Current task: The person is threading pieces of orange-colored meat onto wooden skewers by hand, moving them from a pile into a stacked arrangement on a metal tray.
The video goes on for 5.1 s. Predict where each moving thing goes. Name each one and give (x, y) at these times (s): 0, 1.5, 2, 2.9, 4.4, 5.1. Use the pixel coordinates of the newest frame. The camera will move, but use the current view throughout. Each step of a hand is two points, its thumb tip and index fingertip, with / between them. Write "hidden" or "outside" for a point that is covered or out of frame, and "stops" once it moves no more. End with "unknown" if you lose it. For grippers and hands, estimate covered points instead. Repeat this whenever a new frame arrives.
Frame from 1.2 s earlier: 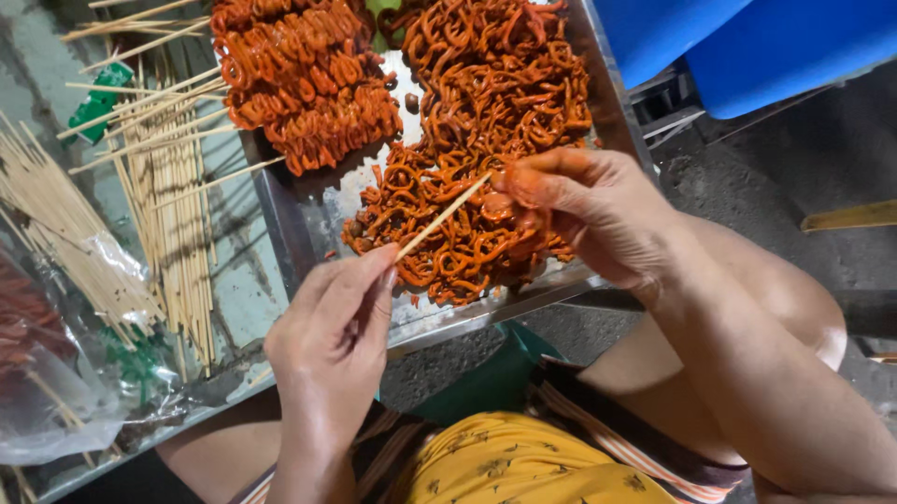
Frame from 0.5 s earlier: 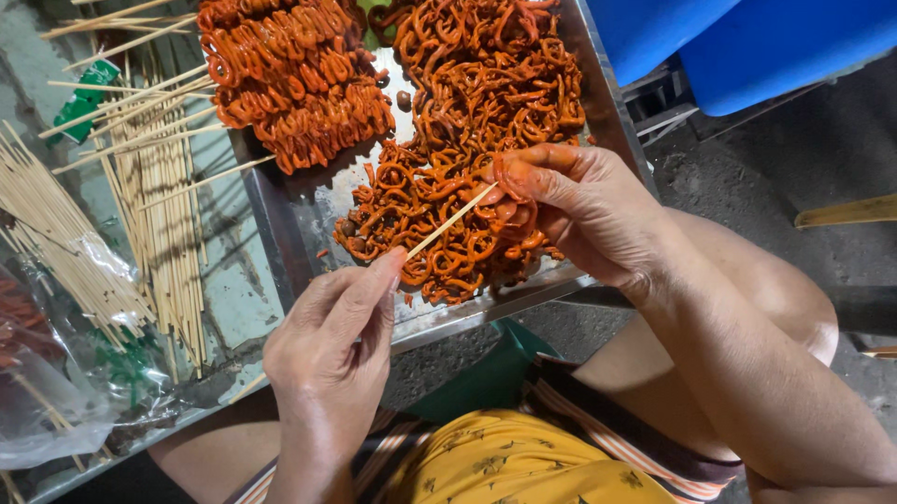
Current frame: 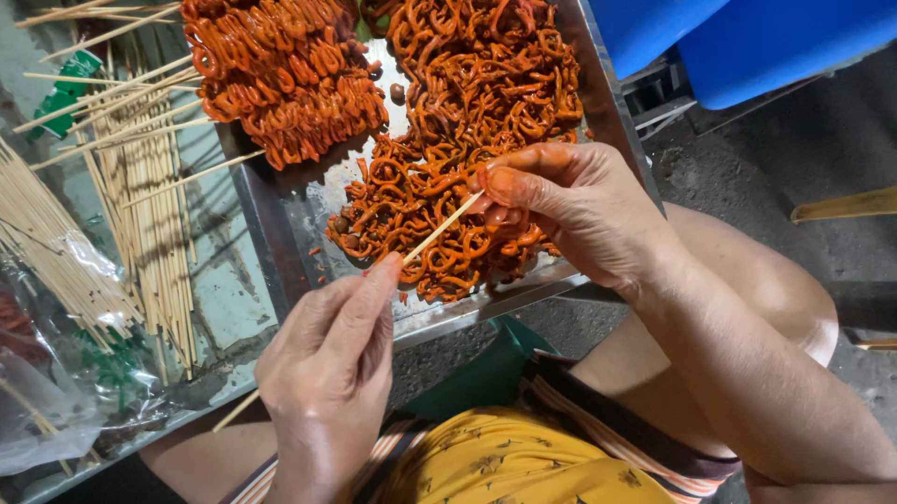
wooden skewer: (425, 244) (420, 241) (418, 244) (416, 243) (408, 230) (420, 236)
orange meat strip: (500, 204) (495, 178) (491, 185) (484, 185) (466, 172) (479, 189)
left hand: (384, 297)/(385, 259) (386, 279)/(378, 256) (384, 278)/(376, 255) (380, 285)/(373, 255) (379, 267)/(370, 243) (389, 275)/(381, 252)
right hand: (506, 178)/(486, 174) (537, 158)/(527, 136) (523, 172)/(512, 146) (520, 165)/(507, 148) (556, 160)/(546, 123) (516, 161)/(493, 146)

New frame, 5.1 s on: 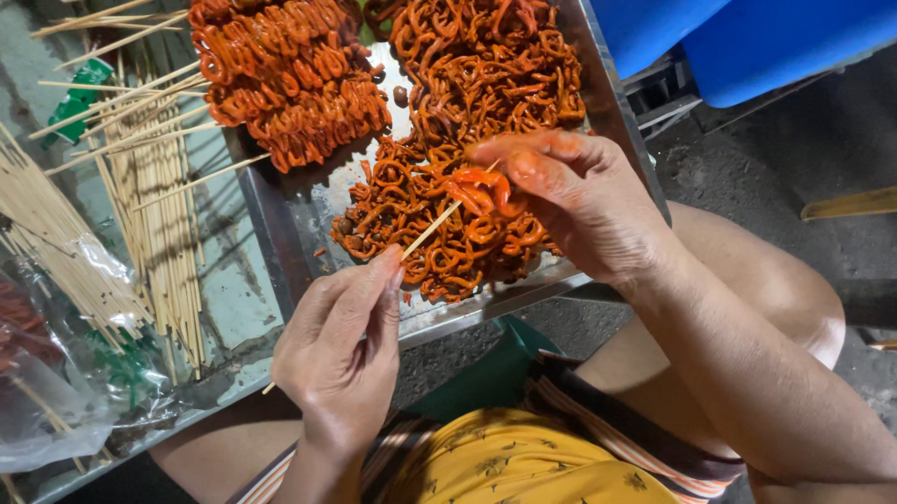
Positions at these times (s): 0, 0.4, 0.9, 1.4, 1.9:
wooden skewer: (423, 237) (427, 236) (383, 224) (424, 235) (426, 238)
orange meat strip: (482, 190) (473, 199) (440, 169) (484, 179) (485, 181)
left hand: (392, 275)/(384, 252) (391, 281)/(389, 252) (361, 266)/(346, 242) (396, 272)/(385, 248) (399, 281)/(392, 255)
right hand: (519, 163)/(496, 147) (493, 180)/(484, 172) (508, 205)/(508, 169) (554, 145)/(553, 122) (536, 162)/(526, 130)

